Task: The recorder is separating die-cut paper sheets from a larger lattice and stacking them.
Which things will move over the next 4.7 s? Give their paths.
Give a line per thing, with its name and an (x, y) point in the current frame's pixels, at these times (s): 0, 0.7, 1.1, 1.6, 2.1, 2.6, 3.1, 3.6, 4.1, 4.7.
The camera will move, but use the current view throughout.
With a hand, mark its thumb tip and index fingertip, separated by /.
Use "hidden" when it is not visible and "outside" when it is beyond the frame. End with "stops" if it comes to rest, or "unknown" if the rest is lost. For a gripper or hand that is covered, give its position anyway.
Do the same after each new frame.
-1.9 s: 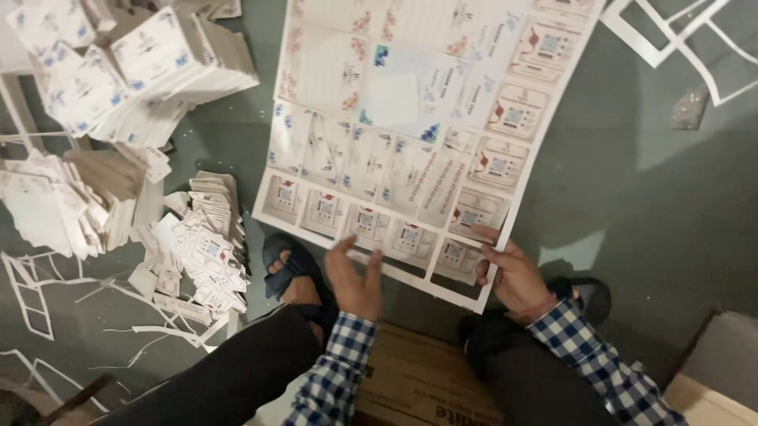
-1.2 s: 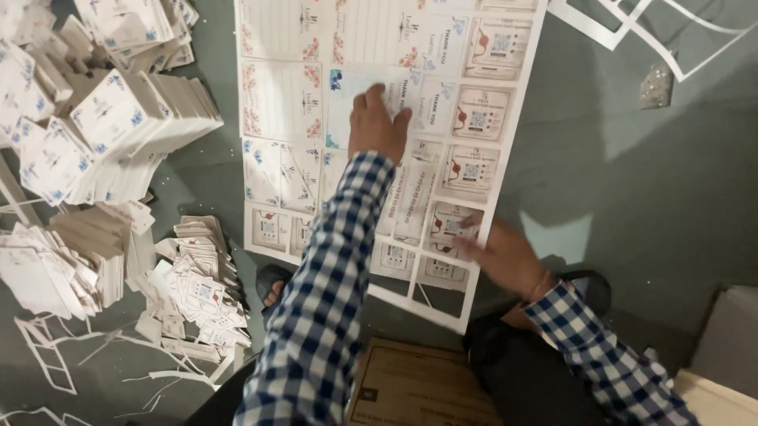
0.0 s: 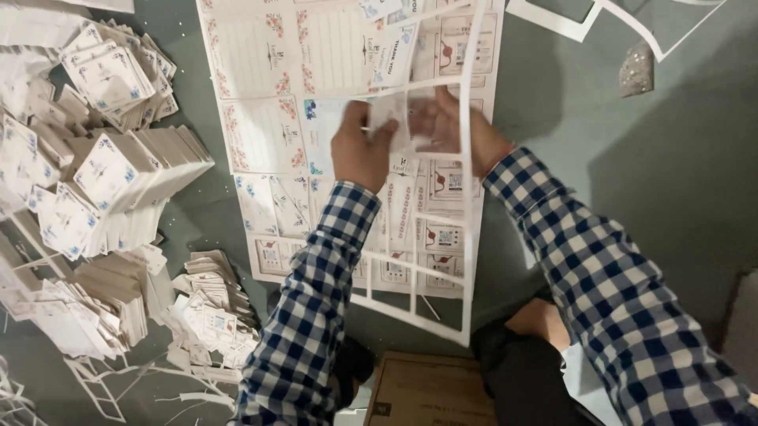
white die-cut paper lattice: (409, 160) (416, 159) (421, 158) (419, 160) (421, 160) (420, 163) (415, 165) (433, 167) (412, 159) (384, 134)
small blue thank-you cards: (385, 122) (392, 60) (398, 58) (400, 59) (401, 62) (399, 61) (358, 10) (354, 44) (349, 83) (191, 351)
left hand: (395, 124)/(374, 118) (402, 63)/(367, 29) (410, 79)/(369, 34) (406, 77)/(380, 49) (404, 77)/(372, 32) (396, 82)/(375, 40) outside (398, 1)/outside (363, 106)/(346, 63) (168, 371)/(166, 342)
right hand: (442, 80)/(398, 100) (437, 73)/(399, 68) (441, 64)/(412, 71) (437, 59)/(402, 65) (438, 64)/(409, 73) (436, 64)/(412, 71) (446, 74)/(429, 60) (488, 80)/(461, 81) (502, 156)/(480, 145) (471, 241)/(479, 215)

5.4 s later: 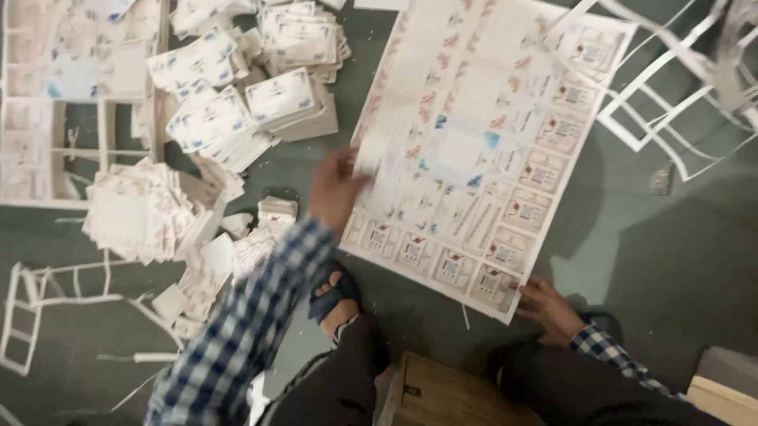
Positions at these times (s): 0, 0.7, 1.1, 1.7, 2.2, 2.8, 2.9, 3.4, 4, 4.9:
white die-cut paper lattice: (468, 151) (468, 151) (486, 153) (498, 162) (511, 160) (525, 152) (528, 159) (531, 153) (521, 162) (513, 165)
bunch of pink floral lined cards: (393, 130) (393, 130) (427, 127) (434, 117) (464, 103) (486, 110) (493, 115) (480, 109) (473, 106) (457, 127)
bunch of pink floral lined cards: (420, 53) (420, 53) (420, 53) hidden hidden hidden hidden (465, 58) (434, 65) (432, 67)
left hand: (368, 176)/(358, 148) (383, 300)/(388, 266) (386, 258)/(359, 232) (388, 219)/(381, 204) (431, 252)/(430, 242) (466, 273)/(466, 241) (447, 238)/(443, 221) (451, 157)/(437, 154) (417, 147)/(424, 130) (413, 147)/(429, 134)
right hand: (522, 285)/(519, 279) (551, 287)/(548, 284) (559, 262)/(550, 268) (615, 275)/(606, 275) (725, 298)/(725, 291) (503, 274)/(507, 233) (500, 276)/(507, 238) (500, 292)/(500, 251) (492, 237)/(488, 217) (464, 170)/(444, 148)

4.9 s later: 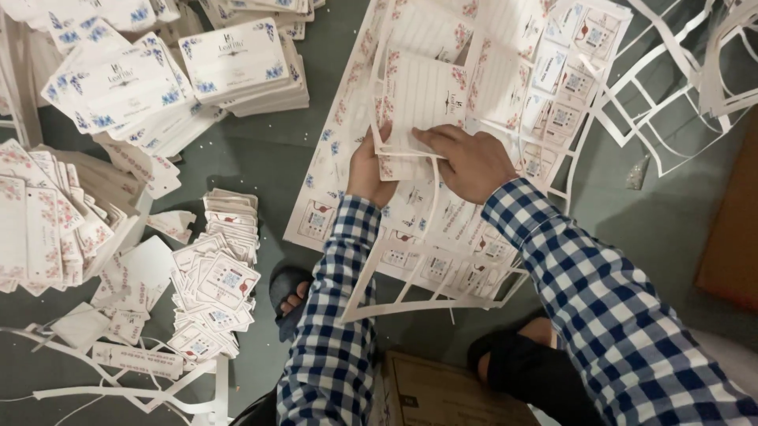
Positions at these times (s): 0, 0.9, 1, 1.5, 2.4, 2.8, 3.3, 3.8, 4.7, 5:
white die-cut paper lattice: (462, 148) (467, 150) (469, 154) (468, 156) (476, 146) (487, 151) (489, 171) (494, 197) (502, 186) (496, 192)
bunch of pink floral lined cards: (420, 104) (391, 151) (387, 162) (327, 187) (59, 193) stops
bunch of pink floral lined cards: (429, 30) (405, 77) (402, 86) (404, 93) (408, 95) (423, 104) (418, 129) (421, 156) (441, 140) (436, 163)
bunch of pink floral lined cards: hidden (488, 100) (486, 103) (490, 104) (492, 103) (505, 111) (500, 132) (502, 157) hidden hidden
left hand: (379, 128)/(394, 111) (358, 137)/(348, 122) (358, 143)/(354, 136) (300, 188)/(293, 171) (347, 141)/(346, 139) (381, 95)/(356, 76) (397, 100)/(391, 79) (404, 126)/(400, 127) (441, 133)/(451, 125) (425, 153)/(435, 141)
right hand: (440, 162)/(418, 133) (442, 170)/(455, 120) (445, 170)/(456, 123) (461, 182)/(443, 166) (465, 203)/(454, 183) (486, 202)/(473, 185) (517, 211)/(495, 192) (480, 249)/(467, 227) (463, 144)/(452, 129) (461, 141)/(451, 138)

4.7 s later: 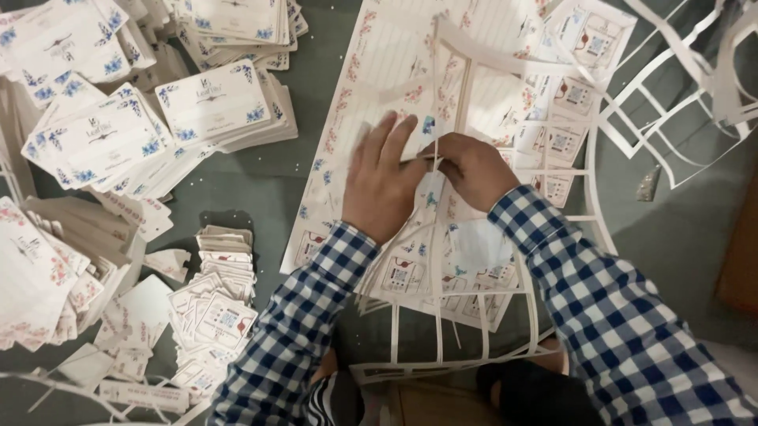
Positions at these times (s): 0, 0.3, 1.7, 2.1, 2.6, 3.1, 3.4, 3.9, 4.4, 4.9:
white die-cut paper lattice: (486, 207) (482, 210) (483, 227) (478, 218) (491, 223) stops
bunch of pink floral lined cards: (409, 178) (406, 198) (362, 249) (338, 240) (369, 235) (405, 265) (414, 274) (415, 286) (421, 283) (421, 288)
left hand: (411, 165)/(421, 157) (399, 182)/(409, 169) (375, 209)/(368, 188) (340, 223)/(331, 208) (322, 260)/(311, 251) (340, 271)/(341, 267) (335, 279)/(332, 275) (349, 280)/(349, 271) (358, 287)/(362, 281) (355, 287)/(360, 275)
right hand: (441, 166)/(428, 151) (442, 159)/(431, 156) (424, 159)/(423, 156) (430, 140)/(426, 132) (397, 258)/(403, 229) (420, 279)/(421, 257) (433, 282)/(431, 259) (437, 299)/(435, 273) stops

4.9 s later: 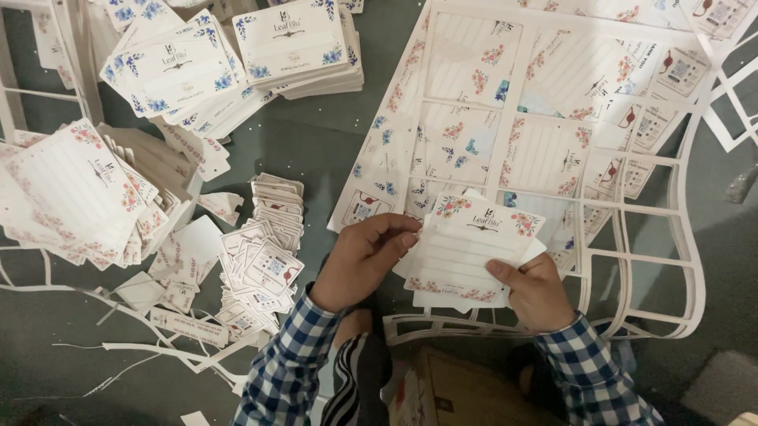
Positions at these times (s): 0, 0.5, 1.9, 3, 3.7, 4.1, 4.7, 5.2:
white die-cut paper lattice: (552, 195) (552, 195) (552, 195) (552, 195) (552, 195) (552, 195) (552, 195) (533, 188)
bunch of pink floral lined cards: (474, 251) (474, 251) (435, 211) (448, 298) (515, 234) (462, 288) (19, 186) (40, 155)
left hand: (410, 240)/(415, 229) (418, 241)/(414, 229) (379, 226)/(373, 217) outside (473, 305)/(460, 254) (386, 401)/(396, 362) (32, 273)/outside (318, 187)/(306, 165)
right hand: (492, 263)/(485, 241) (492, 264)/(485, 243) (518, 234)/(497, 215) (573, 333)/(522, 292) unknown

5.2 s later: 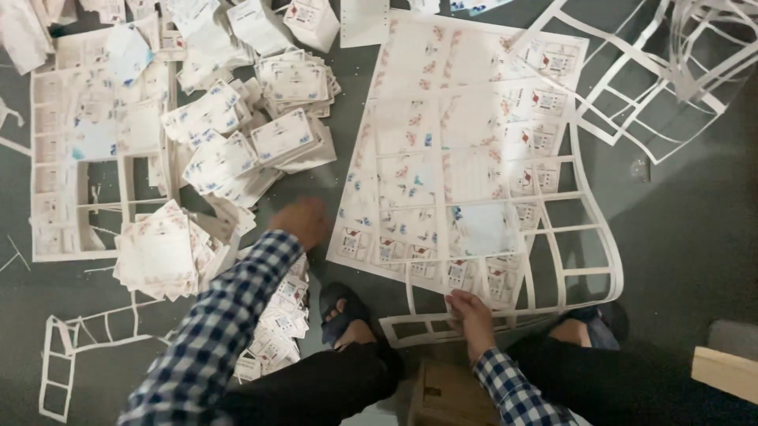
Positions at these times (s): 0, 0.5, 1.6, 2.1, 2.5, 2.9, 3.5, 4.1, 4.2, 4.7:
white die-cut paper lattice: (486, 207) (511, 197) (586, 243) (601, 268) (586, 268) (567, 269) (509, 268) (490, 286) (508, 297) (721, 414)
bunch of pink floral lined cards: (476, 174) (487, 171) (506, 223) (504, 242) (489, 167) (422, 160) (364, 188) (157, 245) (178, 258) (178, 258)
left hand: (326, 223)/(319, 212) (390, 226)/(375, 215) (456, 261)/(443, 229) (481, 237)/(462, 213) (467, 182)/(460, 166) (403, 165)/(396, 156) (333, 201)/(323, 170) (174, 233)/(119, 220) (316, 258)/(294, 225) (510, 377)/(508, 292)
right hand: (459, 298)/(453, 293) (443, 294)/(451, 282) (506, 235)/(498, 230) (519, 248)/(503, 241) (516, 249)/(497, 242) (517, 254)/(495, 253) (513, 261)/(496, 267) (528, 269)/(513, 268) (541, 275)/(519, 268) (576, 280)/(546, 270)

